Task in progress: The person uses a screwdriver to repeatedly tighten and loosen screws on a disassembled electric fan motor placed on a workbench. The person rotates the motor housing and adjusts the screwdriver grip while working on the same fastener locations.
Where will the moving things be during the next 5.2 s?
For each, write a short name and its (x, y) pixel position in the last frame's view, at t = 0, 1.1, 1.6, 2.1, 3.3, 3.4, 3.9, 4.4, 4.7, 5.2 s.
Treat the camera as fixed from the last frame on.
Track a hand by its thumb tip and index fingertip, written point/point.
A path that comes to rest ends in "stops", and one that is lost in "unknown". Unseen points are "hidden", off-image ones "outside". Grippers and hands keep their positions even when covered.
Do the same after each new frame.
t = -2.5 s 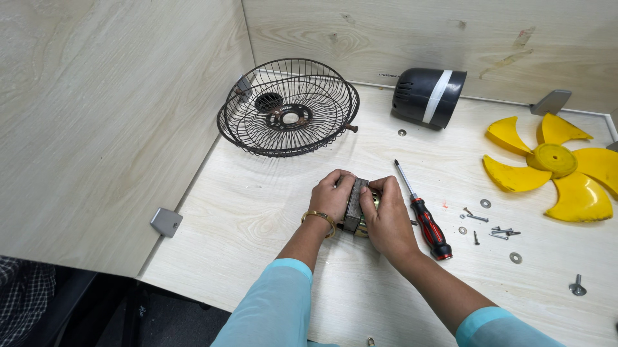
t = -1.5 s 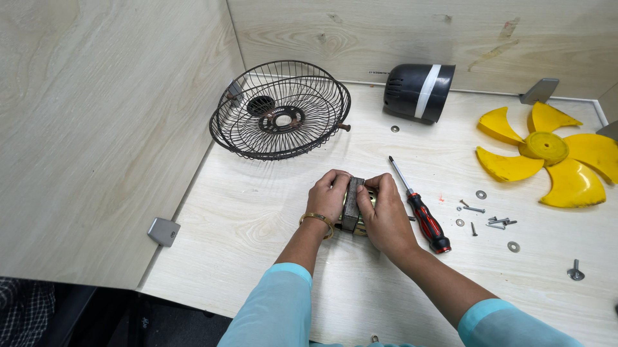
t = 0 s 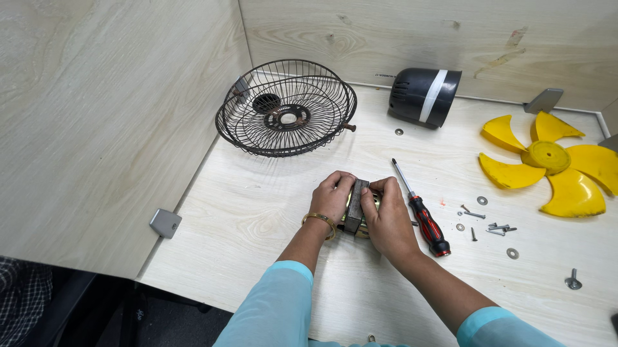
left hand: (352, 178)/(356, 184) (354, 178)/(358, 185) (354, 177)/(357, 183) (355, 175)/(358, 184) (351, 178)/(359, 187) (352, 177)/(359, 186) (355, 177)/(356, 176) (361, 176)/(352, 181) (362, 177)/(350, 184) (362, 169)/(349, 182)

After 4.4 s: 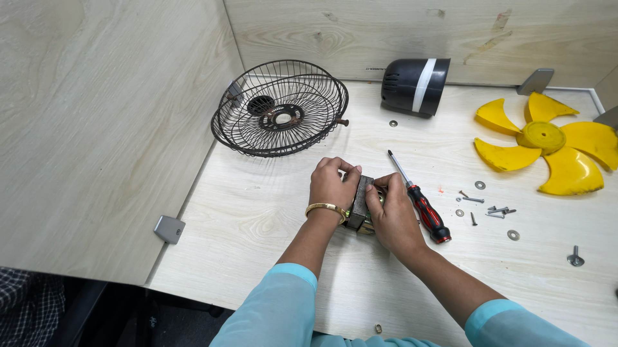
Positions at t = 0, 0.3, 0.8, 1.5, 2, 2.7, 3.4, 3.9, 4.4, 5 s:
metal fan motor: (360, 203) (360, 206) (359, 208) (360, 205) (364, 206) (362, 208) (362, 208) (375, 211) (369, 182) (349, 193)
red and black screwdriver: (421, 201) (421, 201) (421, 201) (421, 201) (421, 201) (421, 201) (421, 201) (421, 201) (421, 201) (413, 191)
left hand: (359, 169)/(351, 175) (360, 171)/(349, 178) (359, 162)/(348, 176) (353, 162)/(348, 175) (357, 161)/(348, 175) (478, 203)/(473, 191) (468, 173)/(457, 169) (396, 211)/(362, 183) (383, 200)/(354, 141) (369, 202)/(346, 167)
right hand: (368, 187)/(376, 190) (367, 188)/(376, 188) (374, 183)/(373, 191) (371, 186)/(374, 186) (381, 190)/(383, 193) (490, 207)/(496, 205) (485, 205)/(491, 201) (422, 208)/(426, 205) (408, 206)/(411, 206) (408, 202)/(413, 184)

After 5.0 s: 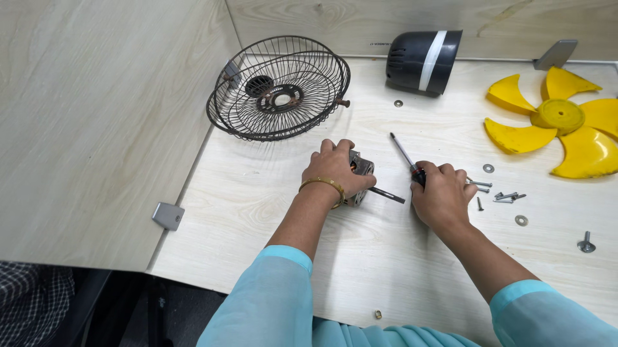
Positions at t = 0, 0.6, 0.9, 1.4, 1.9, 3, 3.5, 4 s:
metal fan motor: (351, 177) (356, 165) stops
left hand: (372, 187)/(349, 150) (377, 174)/(348, 138) (378, 173)/(351, 142) (377, 175)/(354, 142) (373, 178)/(353, 145) (375, 176)/(352, 147) (377, 176)/(350, 133) (376, 177)/(352, 139)
right hand: (413, 187)/(420, 168) (415, 173)/(415, 170) (409, 179)/(411, 182) (410, 173)/(414, 179) (413, 179)/(414, 173) (399, 185)/(398, 164) (410, 172)/(407, 165) (405, 178)/(410, 173)

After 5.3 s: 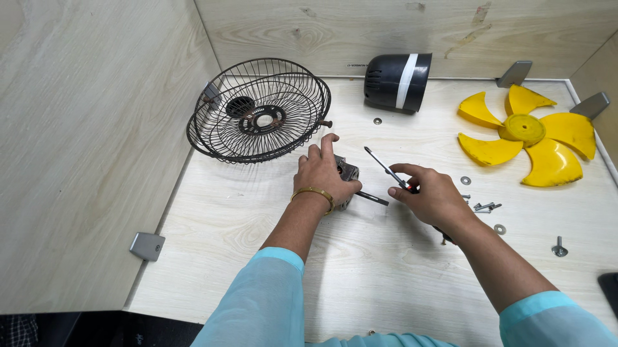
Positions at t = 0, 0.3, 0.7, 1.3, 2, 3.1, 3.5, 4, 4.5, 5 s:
metal fan motor: (339, 181) (344, 185) (347, 192) (348, 193) (342, 195) stops
red and black screwdriver: (409, 190) (398, 200) (399, 194) (417, 209) stops
left hand: (357, 192)/(336, 139) (364, 194)/(336, 146) (375, 175)/(333, 153) (335, 159)/(344, 166) (336, 161)/(340, 171) (333, 164)/(335, 177) (335, 160)/(336, 179) (332, 159)/(337, 178) (328, 158)/(337, 173) (335, 162)/(338, 178)
right hand: (386, 192)/(390, 172) (379, 212)/(385, 188) (395, 203)/(386, 182) (340, 165)/(365, 166) (344, 167)/(355, 177) stops

